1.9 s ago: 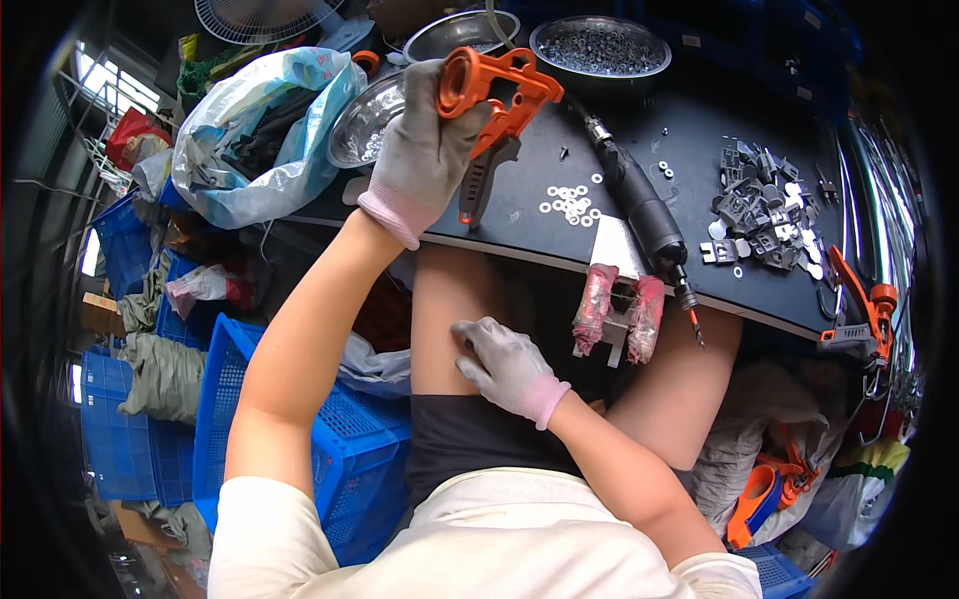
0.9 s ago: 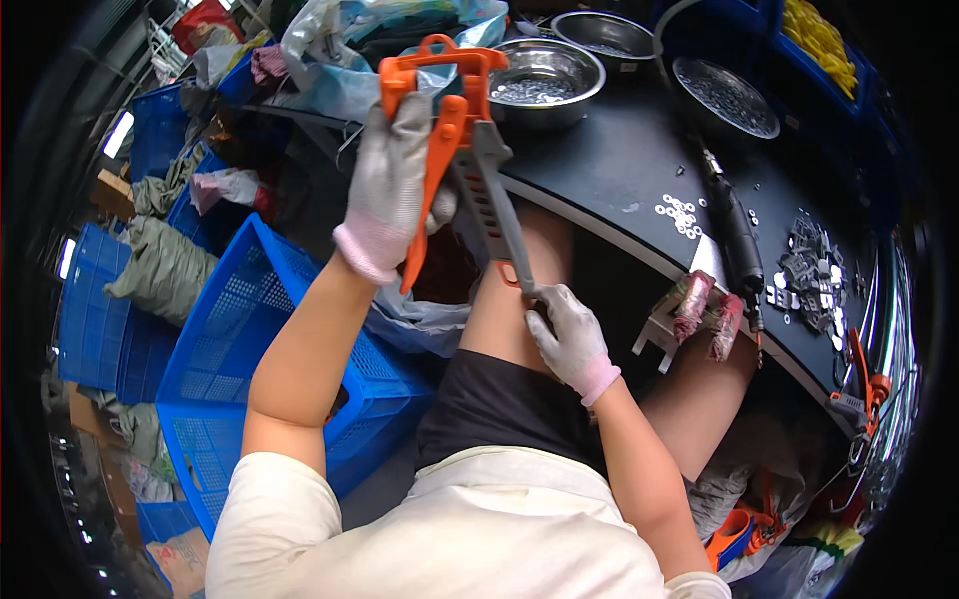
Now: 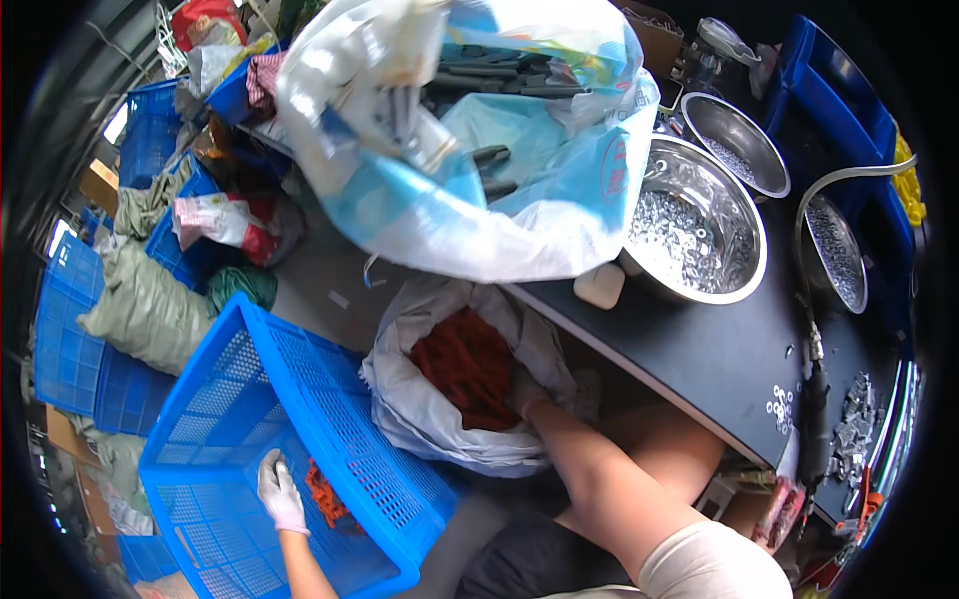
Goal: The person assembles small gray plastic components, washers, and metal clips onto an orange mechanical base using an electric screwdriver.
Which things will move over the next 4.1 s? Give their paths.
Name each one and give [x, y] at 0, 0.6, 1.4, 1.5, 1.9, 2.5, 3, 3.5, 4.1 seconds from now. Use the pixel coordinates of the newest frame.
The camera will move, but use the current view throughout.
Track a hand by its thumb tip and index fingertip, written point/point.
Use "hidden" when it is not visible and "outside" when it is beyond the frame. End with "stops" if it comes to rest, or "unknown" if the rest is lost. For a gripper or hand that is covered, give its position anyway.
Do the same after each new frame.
orange caulking gun frame: hidden hidden hidden hidden hidden hidden [509, 410] [495, 427] [508, 400]
bunch of gray plastic grips: hidden hidden hidden hidden hidden [822, 222] [756, 336] stops
blue and white woven bag: [472, 135] [447, 104] [422, 124] [427, 130] [435, 130] [458, 93] [458, 93] [458, 93] [430, 119]
left hand: [277, 463]/[275, 450] [424, 135]/[403, 69] [425, 92]/[417, 74] [434, 100]/[425, 80] [449, 117]/[438, 87] [785, 278]/[846, 264] [738, 377]/[774, 317] [473, 113]/[453, 96] [417, 99]/[396, 83]
right hand: [502, 372]/[503, 350] [482, 376]/[478, 365] [487, 390]/[486, 387] [490, 390]/[490, 387] [479, 385]/[481, 382] [464, 384]/[460, 367] [518, 415]/[525, 393] [537, 447]/[535, 439] [547, 409]/[547, 400]

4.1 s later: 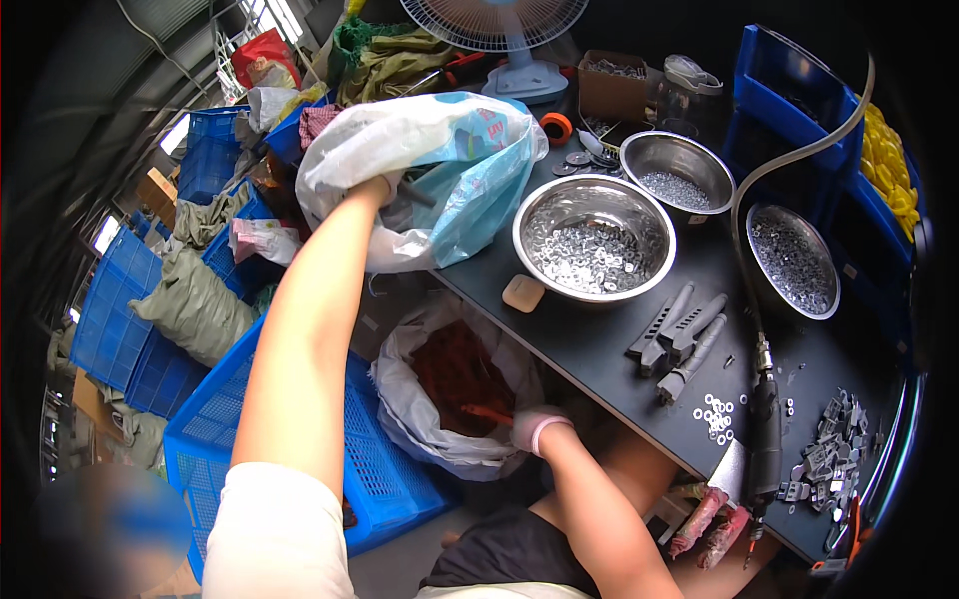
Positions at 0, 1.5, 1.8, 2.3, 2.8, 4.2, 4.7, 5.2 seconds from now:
orange caulking gun frame: [485, 413] [497, 428] [534, 423] [544, 381] [553, 381] hidden hidden hidden
gray plastic handle grip: hidden [707, 282] [710, 347] stops
bunch of gray plastic grips: hidden [679, 286] [650, 308] stops
left hand: [412, 165]/[400, 151] [670, 314]/[651, 276] [542, 398]/[543, 388] [547, 426]/[545, 416] [538, 400]/[541, 389] [389, 400]/[400, 383] unknown
right hand: [518, 424]/[522, 418] [501, 448]/[516, 449] [526, 439]/[543, 444] [560, 437]/[574, 452] [568, 438]/[587, 441] [474, 464]/[478, 451] unknown

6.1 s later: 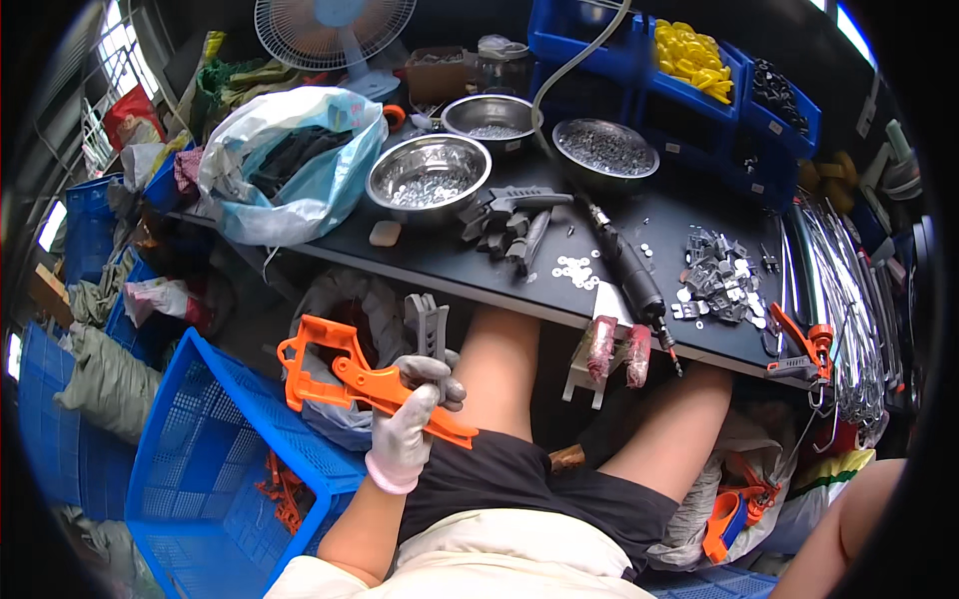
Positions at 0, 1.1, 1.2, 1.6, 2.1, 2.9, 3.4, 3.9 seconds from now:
orange caulking gun frame: [360, 380] [425, 361] [438, 357] [568, 345] [519, 373] [427, 347] [379, 360] [350, 369]
gray plastic handle grip: [429, 332] [515, 338] [530, 335] [519, 324] [530, 348] [552, 412] [535, 413] [522, 416]
left hand: [431, 381]/[436, 366] [497, 396]/[504, 380] [518, 393]/[520, 377] [553, 407]/[532, 364] [542, 444]/[541, 411] [460, 367]/[448, 334] [408, 396]/[402, 345] [375, 391]/[358, 368]

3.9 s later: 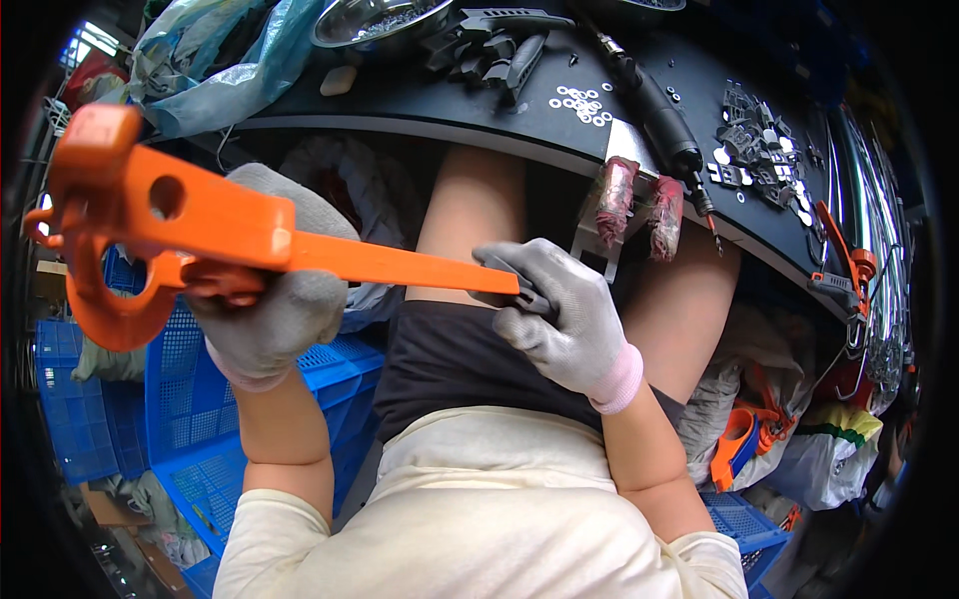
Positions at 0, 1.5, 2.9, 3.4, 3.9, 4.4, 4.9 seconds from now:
orange caulking gun frame: [240, 240] [355, 235] outside outside outside outside outside
gray plastic handle grip: [517, 289] [533, 272] [575, 42] [574, 63] [568, 51] [557, 14] [544, 52]
left hand: [269, 266]/[260, 235] [429, 247]/[402, 215] outside [586, 27]/[561, 16] outside outside outside/[506, 17]
right hand: [502, 304]/[501, 271] [510, 291]/[517, 259] [504, 253]/[498, 240] stops

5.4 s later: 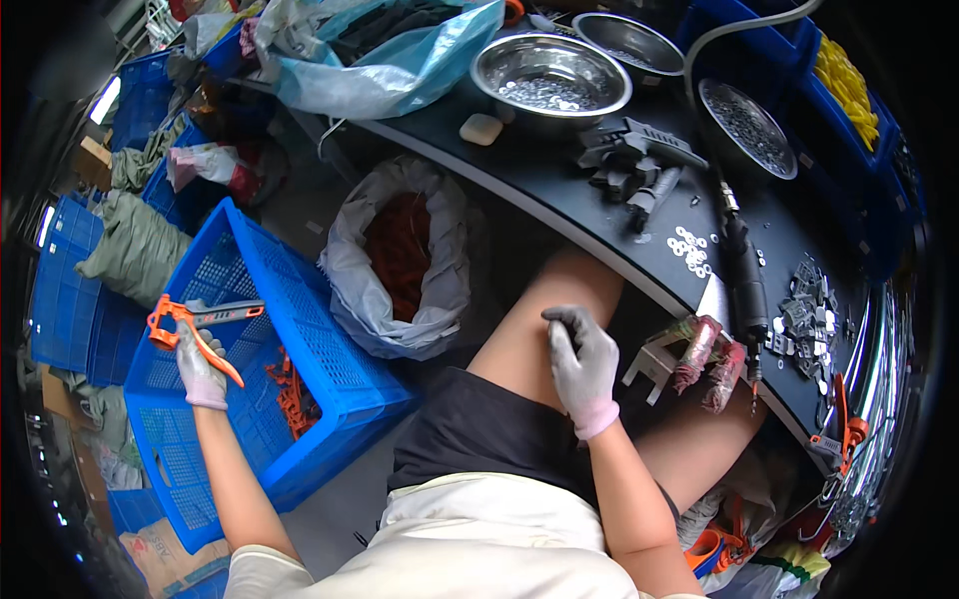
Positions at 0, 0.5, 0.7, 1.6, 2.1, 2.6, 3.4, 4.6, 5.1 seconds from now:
orange caulking gun frame: hidden hidden hidden [401, 306] [392, 302] [424, 238] [402, 216] [515, 197] [475, 217]
gray plastic handle grip: [662, 141] [662, 141] [662, 141] [662, 141] [651, 137] [684, 158] [565, 336] [556, 334] [571, 383]
left hand: [175, 319]/[196, 320] [405, 250]/[402, 250] [414, 287]/[417, 277] [365, 370]/[366, 292] [415, 368]/[377, 289] [384, 230]/[407, 183] [423, 282]/[302, 130] [567, 256]/[479, 117] [534, 299]/[449, 127]
right hand: [561, 324]/[556, 318] [453, 299]/[451, 297] [452, 301]/[450, 296] [412, 353]/[429, 340] [649, 150]/[645, 125] [679, 211]/[703, 179] [533, 355]/[578, 296] [532, 348]/[557, 296] [594, 374]/[544, 335]

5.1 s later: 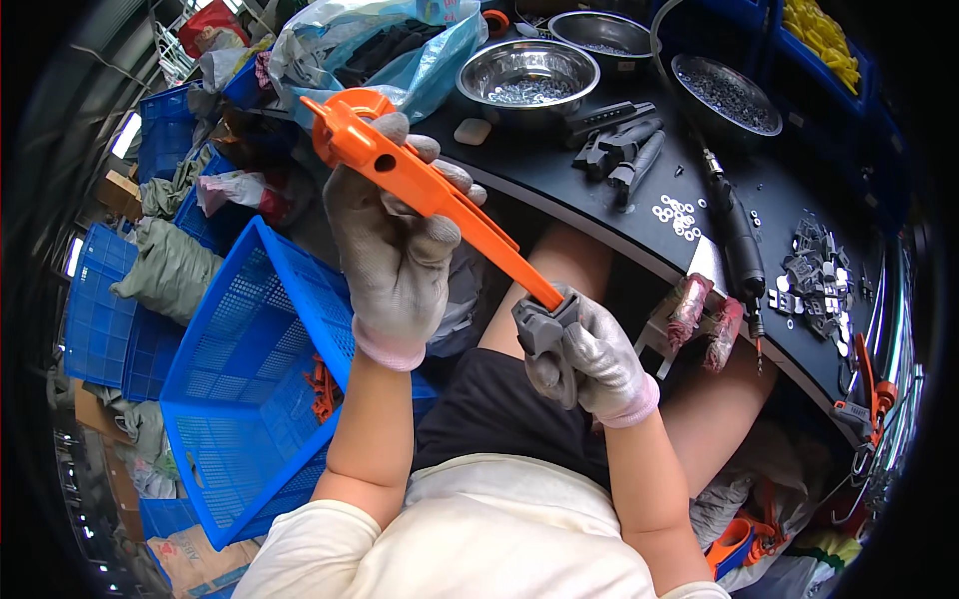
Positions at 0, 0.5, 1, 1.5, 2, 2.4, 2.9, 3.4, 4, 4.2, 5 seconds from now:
orange caulking gun frame: [412, 180] [491, 180] [431, 228] [353, 259] [374, 303] [391, 270] [419, 210] [417, 237] [460, 189] [472, 173] [649, 58]
gray plastic handle grip: [545, 337] [549, 329] [559, 315] [559, 294] [583, 293] [594, 300] [590, 304] [600, 305] [598, 332] [603, 362] [710, 184]
left hand: [460, 233]/[393, 122] [487, 225]/[468, 194] [464, 247]/[471, 214] [431, 265]/[405, 225] [475, 323]/[439, 269] [499, 305]/[454, 251] [500, 258]/[474, 220] [504, 273]/[475, 228] [533, 255]/[515, 223] [536, 247]/[522, 222] [667, 86]/[635, 65]
right hand: [561, 323]/[521, 298] [572, 275]/[537, 311] [547, 329]/[557, 295] [540, 312]/[534, 285] [551, 322]/[553, 306] [568, 323]/[561, 301] [565, 312]/[559, 295] [573, 320]/[556, 292] [613, 341]/[548, 318] [631, 347]/[546, 339] [570, 333]/[595, 302]

